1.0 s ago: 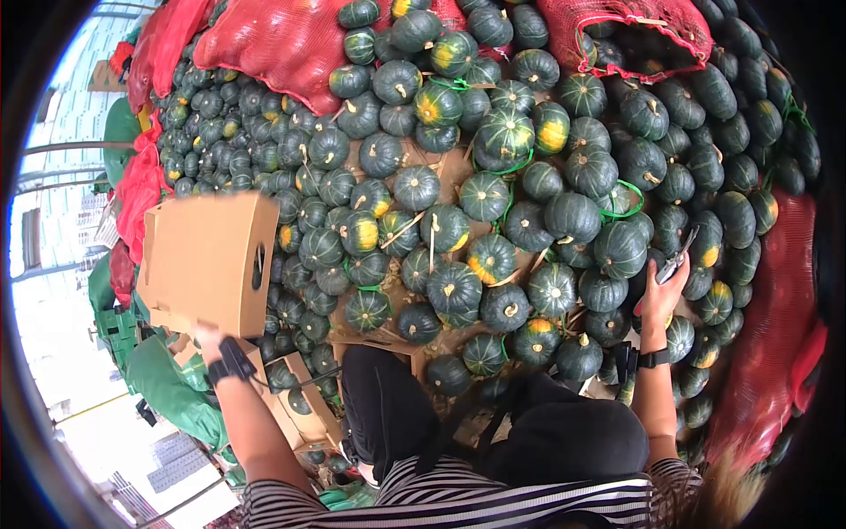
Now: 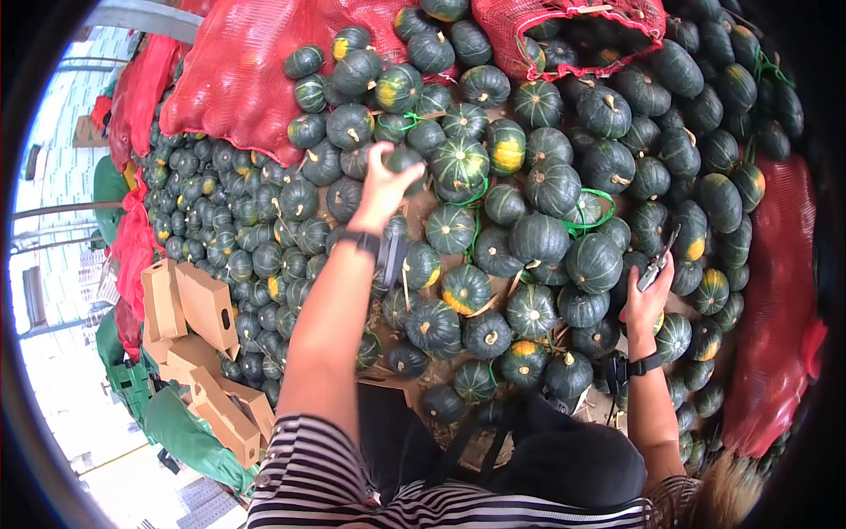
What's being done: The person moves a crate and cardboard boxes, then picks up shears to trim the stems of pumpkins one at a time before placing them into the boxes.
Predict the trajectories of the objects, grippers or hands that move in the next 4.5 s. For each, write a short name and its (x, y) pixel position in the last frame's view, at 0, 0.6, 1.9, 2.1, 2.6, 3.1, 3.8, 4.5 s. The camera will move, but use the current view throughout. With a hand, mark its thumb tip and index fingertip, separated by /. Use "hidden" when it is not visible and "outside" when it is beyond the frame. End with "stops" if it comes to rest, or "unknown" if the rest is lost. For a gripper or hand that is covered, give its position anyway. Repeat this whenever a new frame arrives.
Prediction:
metal pruning shears: (656, 266) (501, 315) (617, 282) (606, 299) (483, 319) (578, 308) (631, 318) hidden
dark green pumpkin: (403, 167) (464, 293) (250, 407) stops
green pumpkin with yellow patch: (393, 127) (393, 127) (411, 204) (405, 250) (440, 297) (426, 356) (246, 445) hidden
left hand: (415, 166)/(394, 147) (427, 281)/(451, 266) (424, 211)/(408, 191) (385, 239)/(389, 221) (430, 293)/(414, 277) (380, 332)/(444, 316) (235, 450)/(248, 435) (216, 488)/(216, 479)
right hand: (636, 269)/(668, 250) (520, 328)/(509, 295) (590, 290)/(632, 264) (591, 303)/(611, 274) (513, 341)/(503, 317) (551, 334)/(559, 297) (610, 330)/(619, 292) outside

